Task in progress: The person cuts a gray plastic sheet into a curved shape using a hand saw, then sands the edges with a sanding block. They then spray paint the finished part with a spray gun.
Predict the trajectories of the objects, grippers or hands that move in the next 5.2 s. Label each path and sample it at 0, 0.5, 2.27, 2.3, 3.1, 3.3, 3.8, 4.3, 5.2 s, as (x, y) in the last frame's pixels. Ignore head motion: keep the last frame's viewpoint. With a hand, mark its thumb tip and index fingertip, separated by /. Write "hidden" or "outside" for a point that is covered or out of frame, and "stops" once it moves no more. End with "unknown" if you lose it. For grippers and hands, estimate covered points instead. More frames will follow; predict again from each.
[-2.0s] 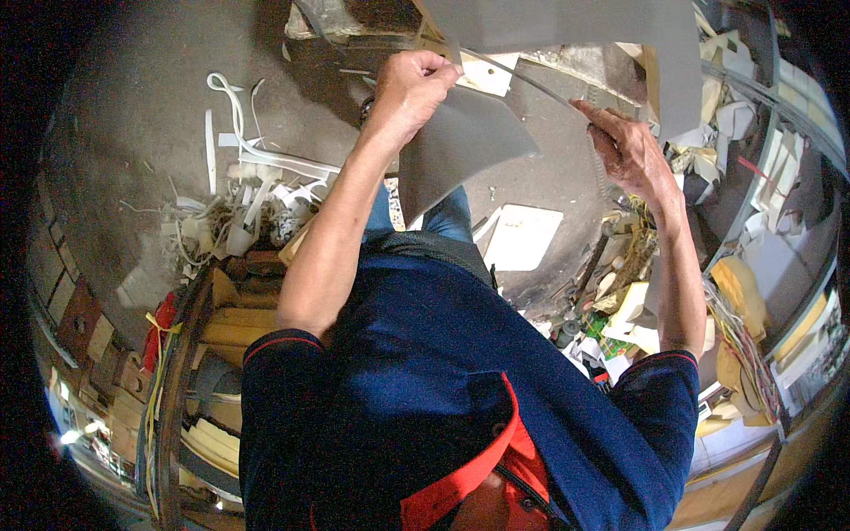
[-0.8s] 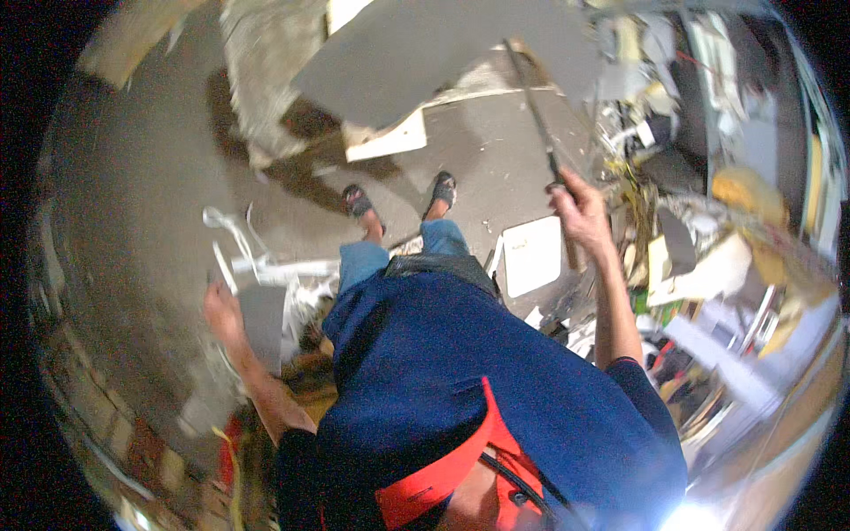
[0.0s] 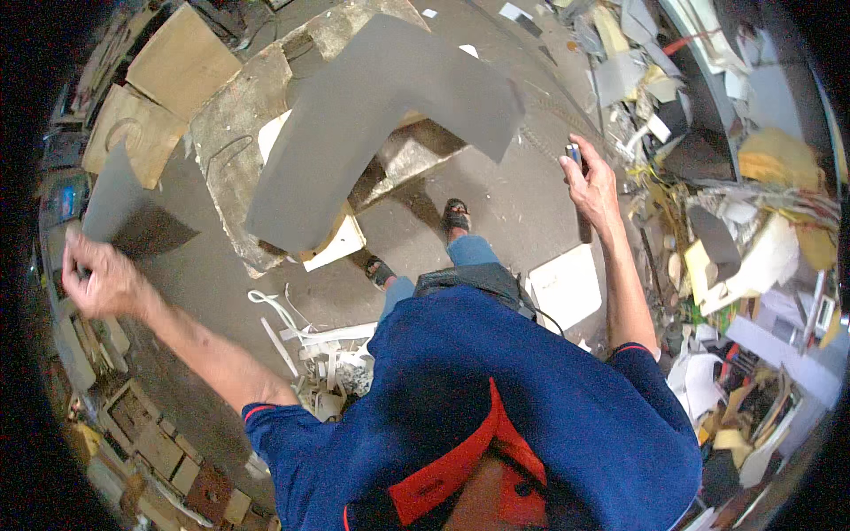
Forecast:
long knife with wooden handle: (574, 153) (600, 124) (564, 58) (564, 58) (546, 80) (542, 88) (530, 110) (490, 65) (432, 58)
small curved gray sheet offcut: (130, 212) hidden hidden hidden hidden hidden hidden hidden (290, 90)
left hand: (74, 228)/(72, 242) (358, 11)/(339, 14) (527, 110)/(523, 112) (525, 109)/(523, 111) (524, 104)/(524, 107) (526, 106)/(527, 108) (529, 110)/(531, 107) (519, 184)/(515, 185) (370, 141)/(353, 126)
right hand: (563, 159)/(571, 140) (604, 152)/(605, 144) (560, 62)/(549, 58) (559, 62)/(549, 58) (541, 81)/(531, 75) (537, 87)/(528, 79) (526, 108)/(514, 99) (482, 70)/(466, 63) (415, 102)/(423, 76)

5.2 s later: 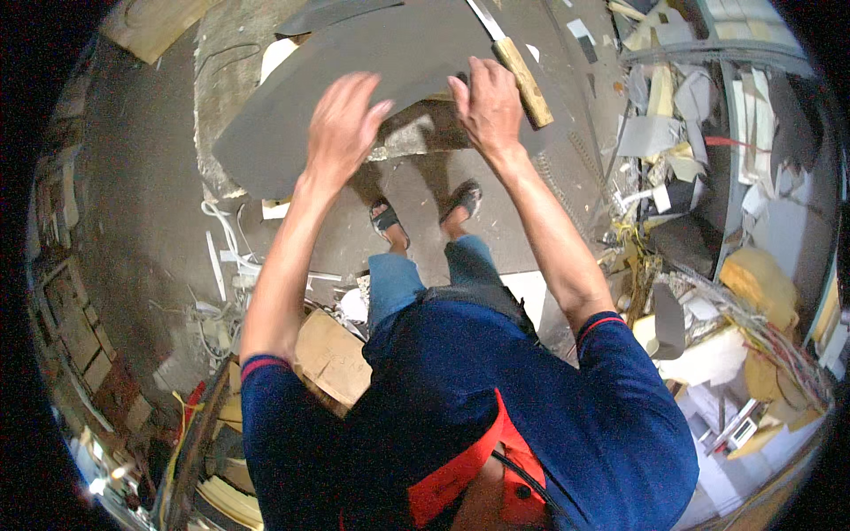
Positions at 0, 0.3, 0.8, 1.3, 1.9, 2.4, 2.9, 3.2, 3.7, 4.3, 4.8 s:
large L-shaped gray sheet: (398, 53) (429, 50) (425, 60) (425, 56) (352, 87) (338, 94) (338, 90) (334, 95) (307, 120) (303, 127) (300, 126)
left hand: (386, 106)/(374, 81) (432, 68)/(424, 31) (437, 69)/(427, 27) (438, 69)/(426, 27) (436, 70)/(425, 27) (435, 69)/(424, 24) (434, 71)/(426, 25) (438, 64)/(426, 24) (438, 65)/(427, 22) unknown
right hand: (454, 82)/(476, 59) (448, 68)/(476, 46) (448, 68)/(473, 40) (451, 71)/(472, 41) (449, 71)/(473, 40) (448, 73)/(470, 43) (456, 80)/(476, 56) (458, 69)/(476, 65) (476, 91)/(501, 89) (469, 92)/(501, 85) (498, 130)/(530, 107)

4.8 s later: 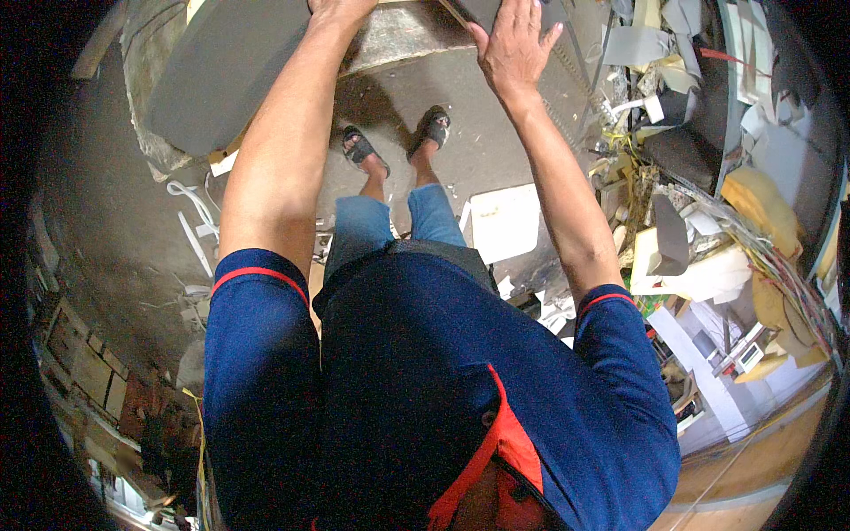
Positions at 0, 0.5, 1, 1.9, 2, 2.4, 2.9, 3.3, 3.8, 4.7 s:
large L-shaped gray sheet: (232, 60) outside stops
right hand: (476, 25)/outside (472, 38)/(519, 6) (476, 36)/(505, 8) (341, 37)/outside (284, 59)/outside (245, 105)/(204, 72) (260, 107)/(222, 65) (262, 101)/(220, 63) (274, 79)/(240, 22) (485, 73)/(529, 50)

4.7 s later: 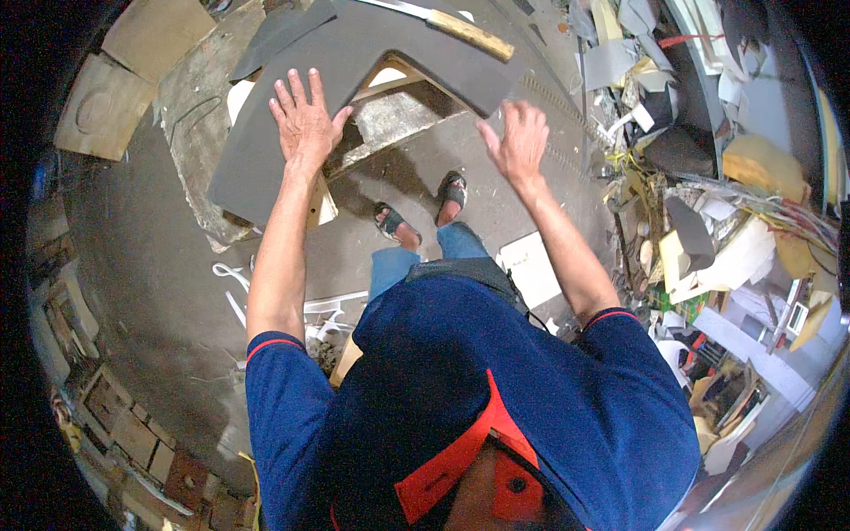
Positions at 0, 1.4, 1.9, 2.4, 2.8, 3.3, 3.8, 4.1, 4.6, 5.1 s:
long knife with wooden handle: (436, 19) (436, 19) (428, 19) (527, 81) (533, 75) (522, 76) (529, 74) (526, 78) stops
left hand: (345, 107)/(311, 72) (360, 78)/(321, 47) (469, 162)/(468, 163) (481, 128)/(473, 132) (472, 118)/(462, 124) (471, 118)/(464, 122) (475, 120)/(468, 124) (474, 118)/(466, 123) (472, 117)/(465, 124) (475, 124)/(470, 128)
right hand: (478, 132)/(506, 103) (482, 111)/(496, 84) (447, 52)/(441, 20) (561, 75)/(555, 65) (561, 67)/(550, 56) (561, 67)/(545, 53) (568, 65)/(547, 59) (561, 64)/(544, 59) stops

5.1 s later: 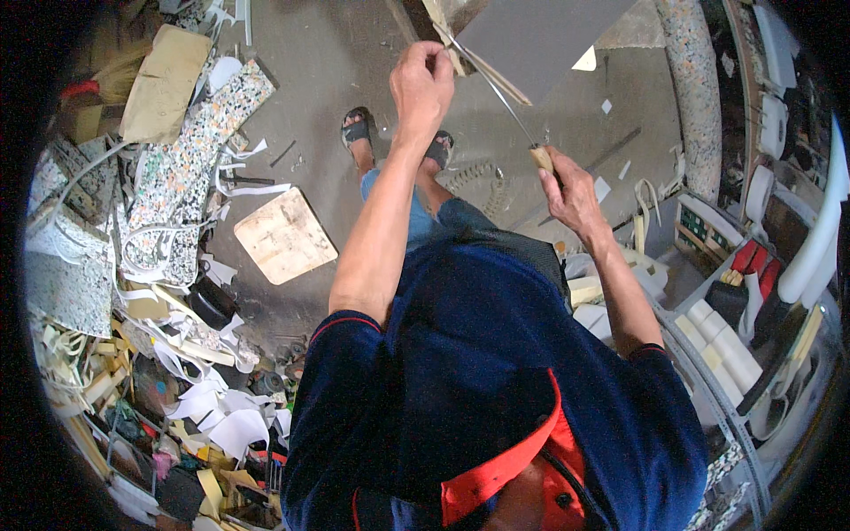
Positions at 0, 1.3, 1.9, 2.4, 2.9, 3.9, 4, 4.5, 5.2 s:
long knife with wooden handle: (515, 119) (616, 120) outside outside hidden hidden hidden hidden hidden
left hand: (443, 54)/(438, 51) (532, 12)/outside unknown
right hand: (544, 172)/(545, 148) (604, 167)/(617, 153) outside outside unknown

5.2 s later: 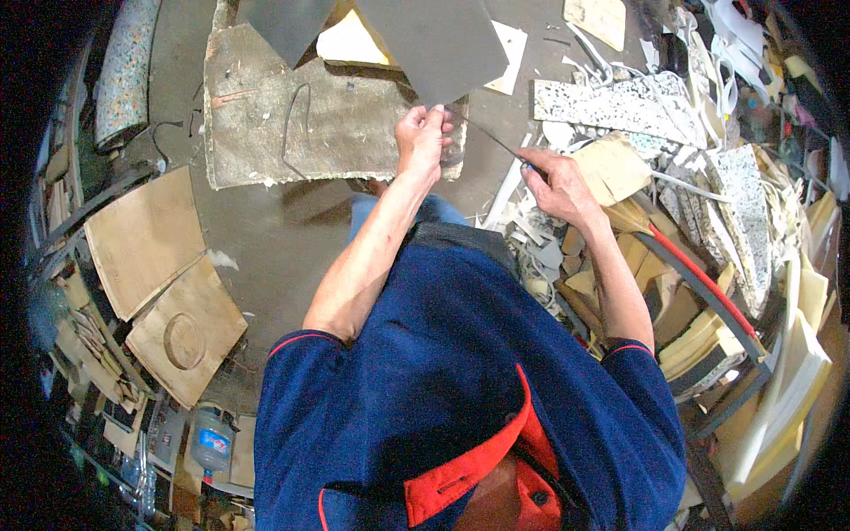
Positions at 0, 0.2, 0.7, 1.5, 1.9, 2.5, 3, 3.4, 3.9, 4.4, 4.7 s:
long knife with wooden handle: (505, 149) (512, 156) (488, 159) (462, 141) (460, 129) (409, 44) (389, 0) outside stops
small curved gray sheet offcut: (292, 23) (292, 23) (292, 23) (292, 23) (292, 23) (292, 23) (292, 23) (292, 23) (292, 23) (334, 27) (330, 28)
left hand: (440, 107)/(440, 109) (436, 106)/(435, 110) (437, 111)/(434, 115) (430, 125)/(429, 129) (418, 132)/(417, 138) (409, 150)/(403, 154) (405, 160)/(400, 165) (404, 168)/(400, 173) (352, 82)/(345, 80) outside outside
right hand: (532, 173)/(522, 154) (532, 178)/(523, 158) (507, 183)/(499, 162) (466, 163)/(465, 143) (458, 147)/(458, 129) (415, 55)/(418, 43) (393, 7)/(397, 2) outside stops

